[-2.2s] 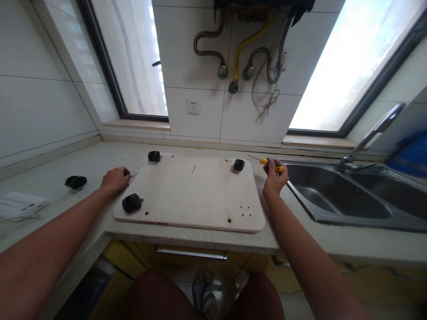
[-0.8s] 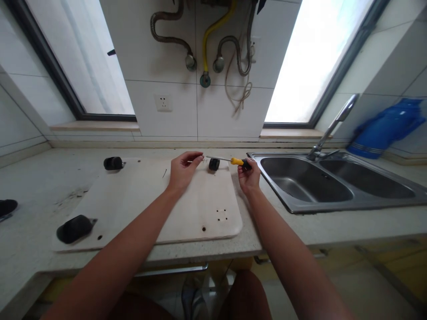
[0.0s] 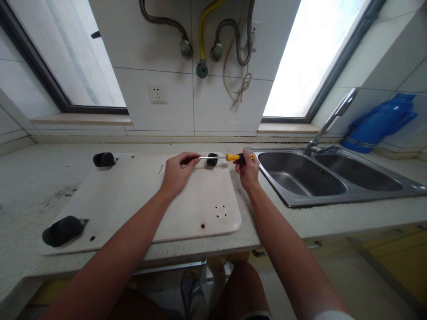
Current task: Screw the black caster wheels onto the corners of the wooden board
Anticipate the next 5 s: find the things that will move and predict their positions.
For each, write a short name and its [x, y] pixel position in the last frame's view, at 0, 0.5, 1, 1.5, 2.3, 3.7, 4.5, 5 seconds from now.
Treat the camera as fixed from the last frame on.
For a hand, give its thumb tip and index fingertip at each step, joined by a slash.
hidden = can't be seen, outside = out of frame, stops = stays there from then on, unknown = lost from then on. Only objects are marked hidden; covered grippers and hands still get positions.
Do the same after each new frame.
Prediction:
yellow and black screwdriver: [232, 157] [245, 154] [254, 145] [235, 122] [223, 132] [222, 139] stops
small screw: [200, 158] [222, 135] [225, 130] [220, 147] [213, 163] stops
left hand: [200, 158]/[200, 157] [220, 164]/[216, 148] [212, 165]/[211, 156] stops
right hand: [243, 147]/[244, 156] [258, 149]/[250, 157] [269, 143]/[270, 148] [234, 100]/[242, 98] [220, 109]/[227, 108] [218, 121]/[213, 109] [221, 123]/[219, 113] [220, 127]/[214, 118]

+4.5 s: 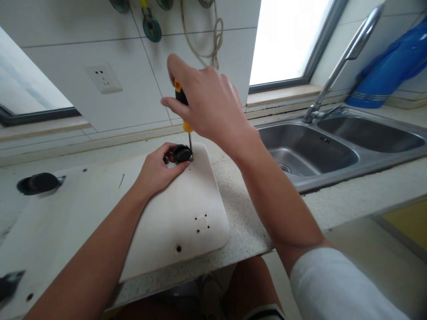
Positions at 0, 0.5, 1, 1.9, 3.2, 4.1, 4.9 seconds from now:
yellow and black screwdriver: [187, 125] [184, 130] [186, 127] [194, 110] [246, 160] [247, 168] hidden
left hand: [189, 163]/[182, 152] [189, 163]/[183, 152] [189, 163]/[183, 152] [188, 162]/[182, 151] outside outside unknown
right hand: [168, 101]/[164, 86] [168, 109]/[157, 95] [163, 100]/[167, 88] [168, 53]/[185, 49] [255, 163]/[262, 159] [256, 167]/[265, 164] unknown

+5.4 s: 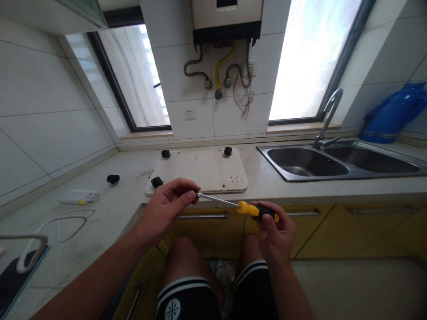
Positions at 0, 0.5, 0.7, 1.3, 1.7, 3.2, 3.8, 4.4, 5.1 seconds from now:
yellow and black screwdriver: [246, 209] [248, 212] [249, 213] [266, 197] [265, 128] [235, 134] [231, 135] [234, 138] [233, 140]
small screw: [198, 195] [198, 197] [204, 196] [236, 177] [236, 134] [232, 151] stops
left hand: [200, 193]/[197, 191] [199, 195]/[198, 194] [204, 194]/[203, 194] [225, 170]/[224, 156] [232, 153]/[230, 145] [228, 155]/[229, 146] stops
right hand: [261, 212]/[261, 205] [263, 215]/[263, 207] [268, 212]/[262, 210] [284, 192]/[274, 199] [282, 115]/[287, 123] [232, 117]/[235, 119] [227, 120]/[228, 121] [227, 125]/[235, 128] [231, 134]/[228, 127]

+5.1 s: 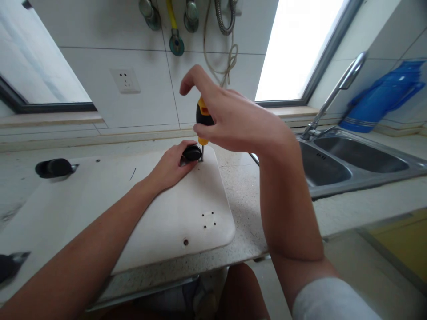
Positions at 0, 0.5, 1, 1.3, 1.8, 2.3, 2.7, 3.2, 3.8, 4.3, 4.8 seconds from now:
yellow and black screwdriver: [203, 138] [207, 132] [208, 139] [210, 136] [208, 134] [197, 135] [197, 137] [204, 135] [209, 139] [215, 138] [212, 136]
right hand: [197, 124]/[188, 107] [202, 117]/[205, 107] [198, 118]/[197, 109] [199, 119]/[197, 108] [201, 113]/[198, 100] [191, 135]/[179, 114] [179, 126]/[190, 116] [188, 111]/[200, 111] [201, 123]/[205, 115] [211, 116]/[215, 107] [210, 122]/[207, 106]

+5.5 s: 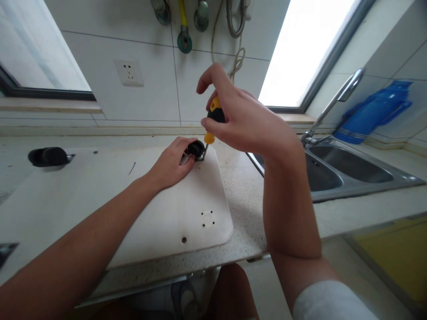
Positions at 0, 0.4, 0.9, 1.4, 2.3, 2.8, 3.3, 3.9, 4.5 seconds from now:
yellow and black screwdriver: [209, 136] [211, 135] [210, 133] [209, 132] [210, 134] [203, 133] [233, 87] [229, 182] [226, 185]
left hand: [192, 157]/[200, 140] [192, 157]/[200, 140] [191, 157]/[200, 141] [194, 157]/[200, 141] [193, 154]/[199, 141] [191, 155]/[198, 142] [193, 155]/[195, 141] [136, 155]/[139, 142] [11, 210]/[9, 212]
right hand: [205, 119]/[199, 101] [203, 113]/[203, 102] [199, 105]/[210, 108] [194, 104]/[210, 109] [202, 111]/[210, 109] [186, 101]/[209, 107] [246, 46]/[256, 74] [242, 180]/[239, 185] [238, 183]/[237, 185]

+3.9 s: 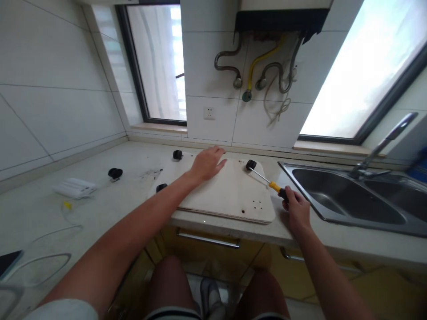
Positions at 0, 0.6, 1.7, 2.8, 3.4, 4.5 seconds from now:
yellow and black screwdriver: [274, 187] [272, 188] [297, 236] [311, 214] [266, 142] [259, 146]
small screw: hidden hidden [249, 214] [258, 196] hidden hidden
left hand: [223, 159]/[223, 153] [158, 177]/[155, 178] [255, 223]/[248, 212] [256, 170]/[253, 158] [245, 162]/[251, 159] [245, 167]/[248, 160]
right hand: [285, 184]/[281, 192] [282, 185]/[279, 191] [324, 244]/[311, 236] [343, 212]/[341, 217] [260, 132]/[261, 130] [254, 135]/[254, 134]

